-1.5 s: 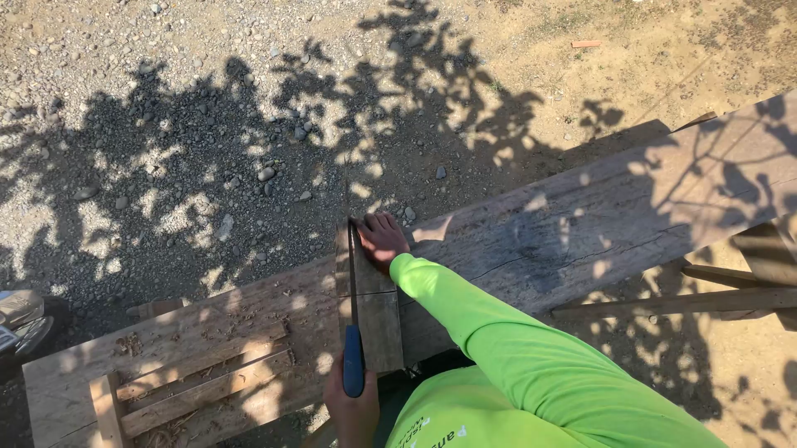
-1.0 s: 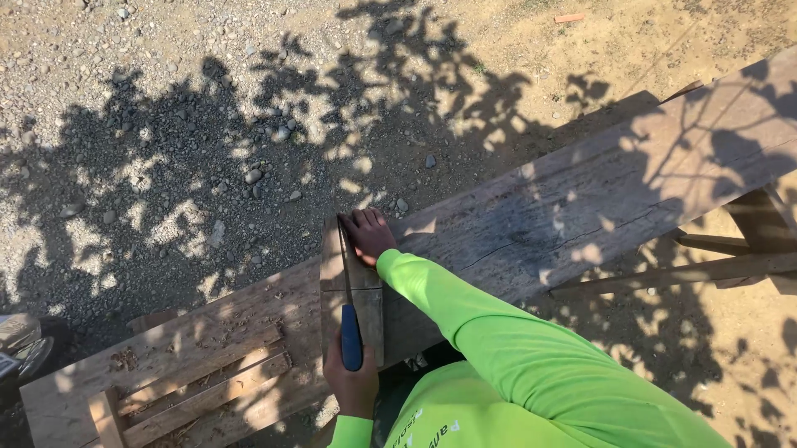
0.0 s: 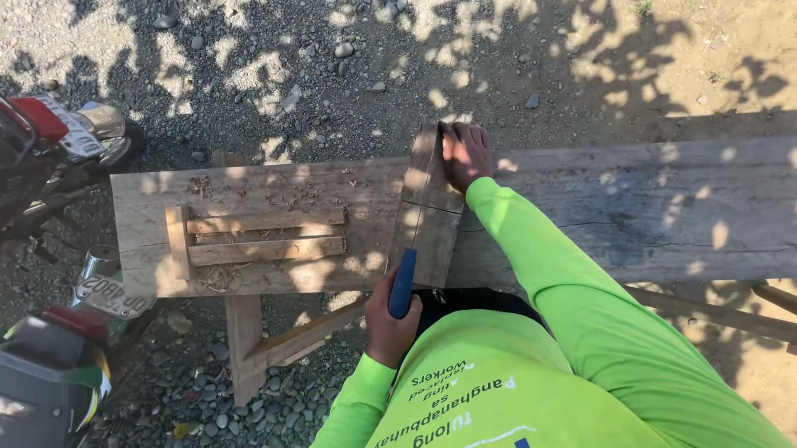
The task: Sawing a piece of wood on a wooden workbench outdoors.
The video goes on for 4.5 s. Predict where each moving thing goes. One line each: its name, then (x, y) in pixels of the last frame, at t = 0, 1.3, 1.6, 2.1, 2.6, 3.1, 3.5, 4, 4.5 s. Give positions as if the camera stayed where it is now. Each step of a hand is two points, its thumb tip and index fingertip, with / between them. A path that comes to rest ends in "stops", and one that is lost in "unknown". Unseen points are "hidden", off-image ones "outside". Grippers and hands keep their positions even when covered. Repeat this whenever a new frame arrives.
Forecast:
hand saw with blue handle: (415, 234) (423, 221) (418, 228) (439, 126) (421, 212) (448, 109) (445, 110) (437, 182) (436, 158)
short dark wooden board: (432, 209) (440, 212) (437, 209) (443, 207) (438, 210) (452, 211) stops
left hand: (414, 298)/(402, 266) (413, 318)/(401, 276) (410, 320)/(397, 278) (435, 206)/(420, 177) (416, 290)/(402, 257) (447, 185)/(428, 160) (448, 180)/(433, 178) (441, 246)/(431, 253) (438, 241)/(431, 247)
right hand: (447, 144)/(442, 120) (451, 139)/(452, 127) (445, 138)/(446, 129) (445, 138)/(445, 125) (445, 136)/(446, 127) (447, 142)/(450, 132) (472, 137)/(483, 117) (476, 135)/(482, 125) (474, 137)/(480, 124)

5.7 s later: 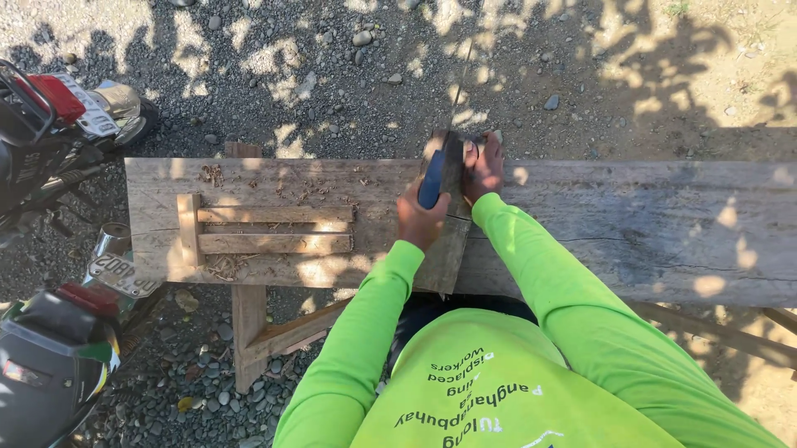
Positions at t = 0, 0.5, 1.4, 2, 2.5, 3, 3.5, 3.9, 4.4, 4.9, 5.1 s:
hand saw with blue handle: (452, 122) (435, 193) (451, 118) (446, 121) (410, 155) (279, 312) (211, 396) (209, 386) (208, 351) (216, 330) (224, 323)
short dark wooden board: (452, 218) (446, 210) (458, 218) (448, 222) (456, 199) (458, 192) (384, 212) (292, 226) (280, 220) (290, 215) (291, 221)
left hand: (447, 193)/(438, 197) (431, 267)/(423, 272) (457, 194)/(443, 191) (457, 189)/(445, 180) (427, 252)/(417, 240) (321, 395)/(312, 396) (239, 447)/outside (236, 438)/(231, 443) (232, 401)/(227, 401) (234, 396)/(229, 394) (239, 390)/(232, 393)
right hand: (472, 144)/(487, 128) (477, 138)/(488, 126) (472, 148)/(496, 129) (452, 216)/(459, 195) (432, 227)/(470, 186) (413, 213)/(473, 179) (362, 235)/(401, 204) (262, 264)/(293, 223) (258, 266)/(280, 229) (297, 232)/(322, 216) (298, 235)/(322, 222)

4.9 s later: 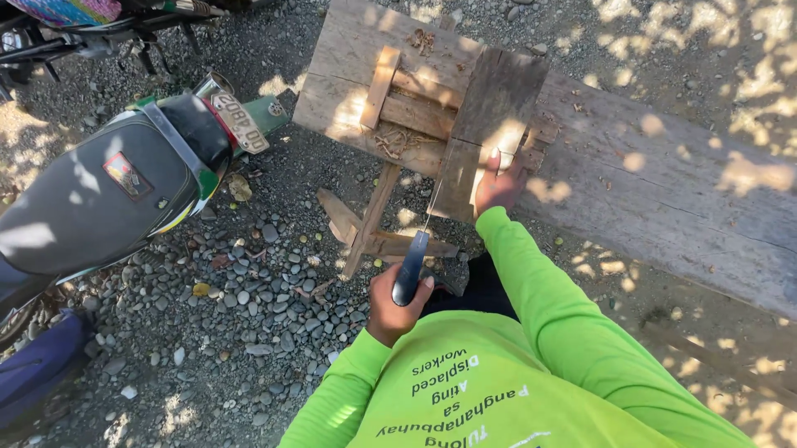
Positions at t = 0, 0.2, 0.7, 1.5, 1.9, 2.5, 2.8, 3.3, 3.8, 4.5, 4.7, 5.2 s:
hand saw with blue handle: (431, 209) (447, 203) (454, 189) (495, 72) (480, 122) (481, 128) (497, 69) (486, 105) (469, 168) (485, 102) (467, 176) (497, 73)
left hand: (429, 282)/(418, 280) (440, 277)/(427, 279) (448, 272)/(435, 274) (495, 124)/(485, 126) (480, 181)/(469, 186) (479, 194)/(470, 197) (498, 124)/(488, 122) (482, 167)/(471, 134) (459, 247)/(449, 207) (478, 168)/(469, 134) (457, 253)/(448, 213) (493, 130)/(483, 96)
right hand: (494, 153)/(519, 147) (495, 157)/(518, 153) (493, 155)/(507, 160) (491, 162)/(511, 159) (496, 155)/(503, 157) (495, 158)/(506, 158) (495, 164)/(507, 159) (494, 156)/(504, 160) (496, 152)/(508, 155) (495, 153)/(505, 154) (495, 157)/(509, 154) (493, 160)/(503, 160)

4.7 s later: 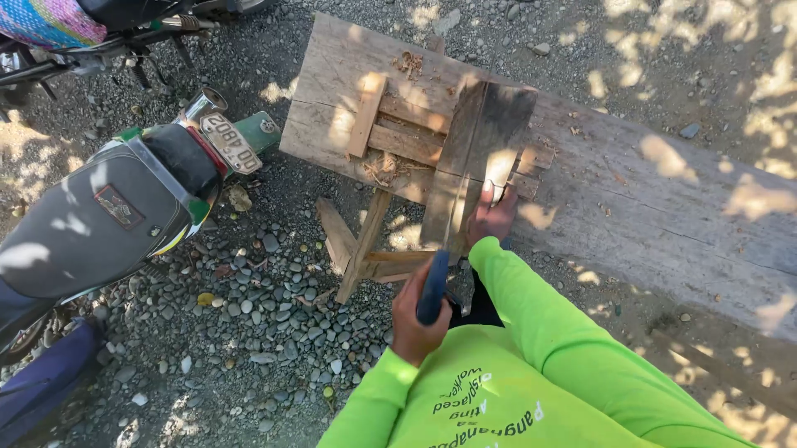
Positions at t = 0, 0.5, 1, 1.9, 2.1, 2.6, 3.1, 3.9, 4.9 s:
hand saw with blue handle: (452, 218) (482, 105) (469, 123) (489, 64) (483, 69) (479, 76) (493, 81) (450, 237) (452, 125)
left hand: (442, 301)/(432, 258) (479, 167)/(469, 130) (464, 188)/(455, 154) (489, 125)/(474, 93) (484, 132)/(469, 99) (483, 139)/(470, 110) (489, 141)/(471, 106) (429, 320)/(421, 278) (449, 190)/(439, 161)

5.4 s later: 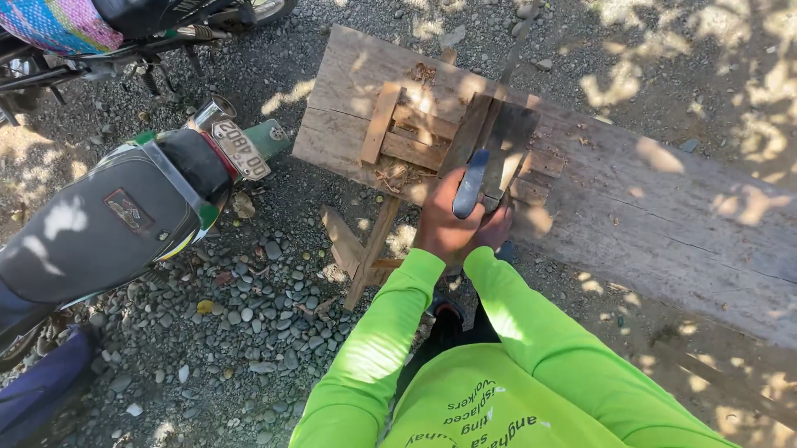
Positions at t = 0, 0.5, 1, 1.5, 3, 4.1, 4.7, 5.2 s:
hand saw with blue handle: (487, 134) (479, 134) (472, 151) (439, 254) (492, 121) (493, 107) (503, 86) (510, 68)
short dark wooden board: (493, 174) (481, 182) (480, 181) (476, 185) (486, 196) (488, 187) (495, 181) (495, 186)
left hand: (475, 201)/(470, 167) (464, 208)/(458, 174) (464, 221)/(455, 185) (415, 344)/(409, 302) (484, 176)/(478, 146) (489, 164)/(476, 134) (497, 139)/(486, 109) (503, 155)/(486, 114)
right hand: (478, 195)/(503, 185) (498, 156)/(515, 150) (511, 127)/(508, 151) (521, 130)/(516, 143) (521, 136)/(515, 154) (519, 125)/(521, 140) (522, 117)/(538, 118) (516, 121)/(522, 132)

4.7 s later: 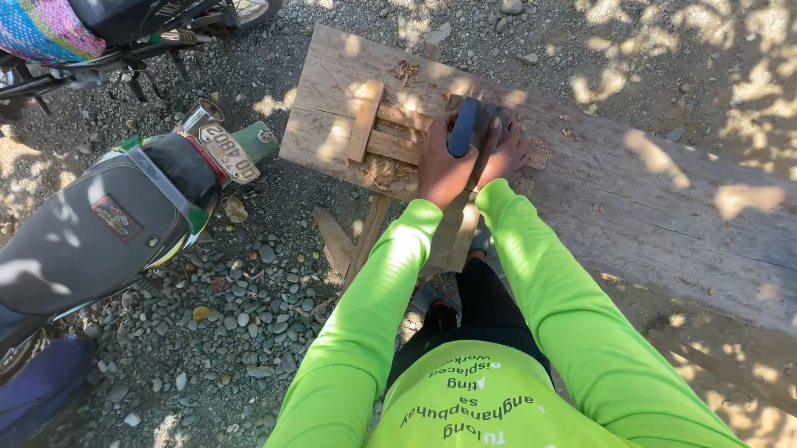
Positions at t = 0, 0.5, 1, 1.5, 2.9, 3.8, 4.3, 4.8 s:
hand saw with blue handle: (473, 93) (479, 75) (478, 59) (399, 92) (264, 68) (257, 66) (264, 66) (259, 42)
short dark wooden board: (473, 184) (473, 189) (476, 189) (423, 205) (312, 138) (299, 140) (307, 143) (307, 139)
left hand: (470, 146)/(458, 116) (476, 161)/(458, 121) (474, 172)/(461, 134) (403, 197)/(382, 148) (273, 136)/(251, 97) (259, 125)/(245, 83) (266, 122)/(257, 90) (264, 112)/(250, 83)
right hand: (497, 121)/(513, 121) (491, 125)/(499, 135) (490, 123)/(492, 127) (437, 144)/(448, 147) (316, 93)/(341, 76) (312, 81)/(337, 63) (315, 73)/(321, 62) (306, 60)/(314, 64)

